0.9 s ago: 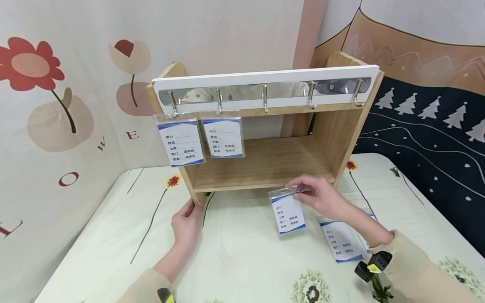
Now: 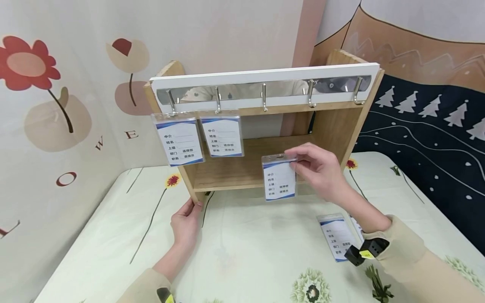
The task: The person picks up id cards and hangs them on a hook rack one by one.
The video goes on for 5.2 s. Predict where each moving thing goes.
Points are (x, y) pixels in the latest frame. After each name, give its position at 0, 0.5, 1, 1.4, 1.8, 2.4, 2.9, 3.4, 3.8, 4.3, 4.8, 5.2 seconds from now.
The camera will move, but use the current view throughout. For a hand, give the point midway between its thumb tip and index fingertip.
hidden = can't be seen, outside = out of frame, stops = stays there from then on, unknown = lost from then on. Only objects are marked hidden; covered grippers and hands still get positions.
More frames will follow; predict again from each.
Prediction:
blue and white ID card in clear sleeve: (279, 178) (271, 158) (266, 142) (265, 137) (266, 137) (266, 139) (264, 137) stops
right hand: (283, 162) (278, 141) (273, 122) (270, 115) (271, 110) (269, 111) (269, 111) (275, 119) (285, 133) (292, 151) (303, 175) (313, 187)

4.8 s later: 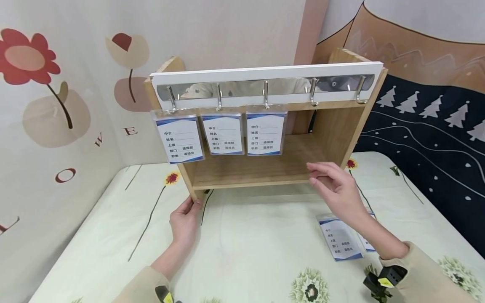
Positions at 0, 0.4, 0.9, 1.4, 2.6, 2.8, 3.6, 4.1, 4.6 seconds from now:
right hand: (303, 174) (313, 187) (315, 207) (321, 211) (327, 219) (327, 220) (327, 220) (328, 214) (327, 208)

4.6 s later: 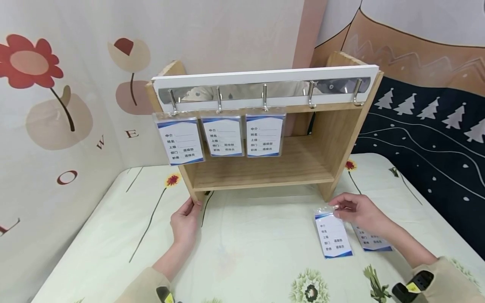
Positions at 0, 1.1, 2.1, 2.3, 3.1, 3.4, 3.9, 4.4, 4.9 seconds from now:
blue and white ID card in clear sleeve: (333, 233) (321, 198) (322, 156) (320, 152) (311, 136) (312, 139) (309, 140) (303, 135) (305, 133)
right hand: (326, 209) (324, 178) (333, 135) (330, 129) (322, 109) (319, 107) (314, 108) (317, 120) (329, 141)

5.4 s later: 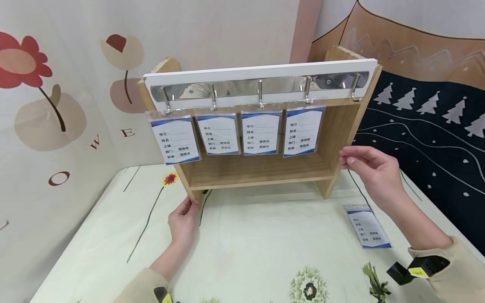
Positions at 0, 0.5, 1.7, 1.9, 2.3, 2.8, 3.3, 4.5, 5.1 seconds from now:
right hand: (338, 154) (344, 170) (351, 201) (355, 201) (361, 205) (360, 209) (361, 211) stops

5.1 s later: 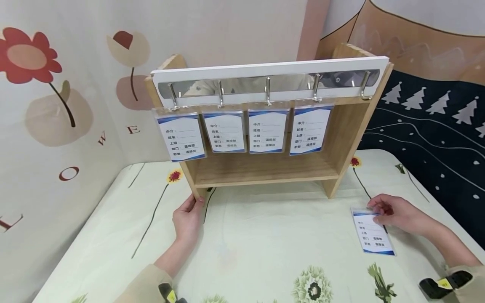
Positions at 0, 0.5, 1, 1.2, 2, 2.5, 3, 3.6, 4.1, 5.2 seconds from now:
blue and white ID card in clear sleeve: (373, 232) (372, 223) (370, 221) (369, 220) (366, 216) (364, 208) (359, 198) (356, 174) (357, 157) (359, 136)
right hand: (364, 214) (369, 204) (369, 201) (369, 200) (368, 195) (367, 188) (365, 178) (367, 155) (369, 137) (378, 111)

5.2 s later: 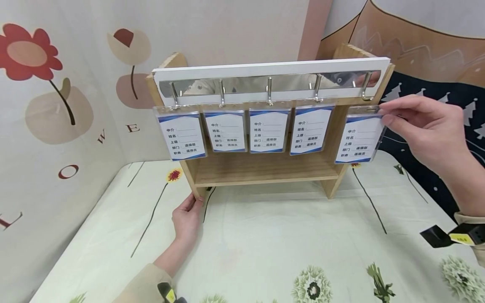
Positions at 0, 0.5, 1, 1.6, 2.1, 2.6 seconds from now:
blue and white ID card in clear sleeve: (360, 136) (361, 130) (365, 133) (354, 128) stops
right hand: (378, 111) (381, 101) (377, 100) (369, 100) (374, 101) (374, 145)

